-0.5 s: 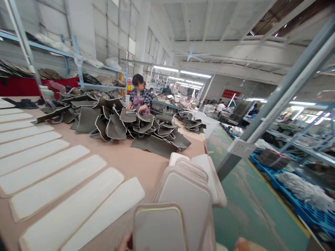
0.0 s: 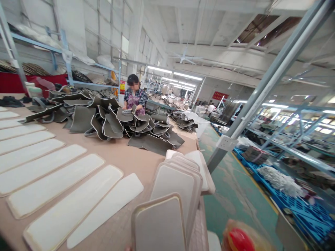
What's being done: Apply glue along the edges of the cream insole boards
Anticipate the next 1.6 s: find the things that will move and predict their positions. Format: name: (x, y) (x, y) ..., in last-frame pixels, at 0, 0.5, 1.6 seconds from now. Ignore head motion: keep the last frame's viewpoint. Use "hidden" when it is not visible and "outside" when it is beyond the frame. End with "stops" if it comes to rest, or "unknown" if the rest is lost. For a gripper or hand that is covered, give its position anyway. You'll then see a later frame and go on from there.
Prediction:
cream insole board: hidden (128, 241) (135, 186)

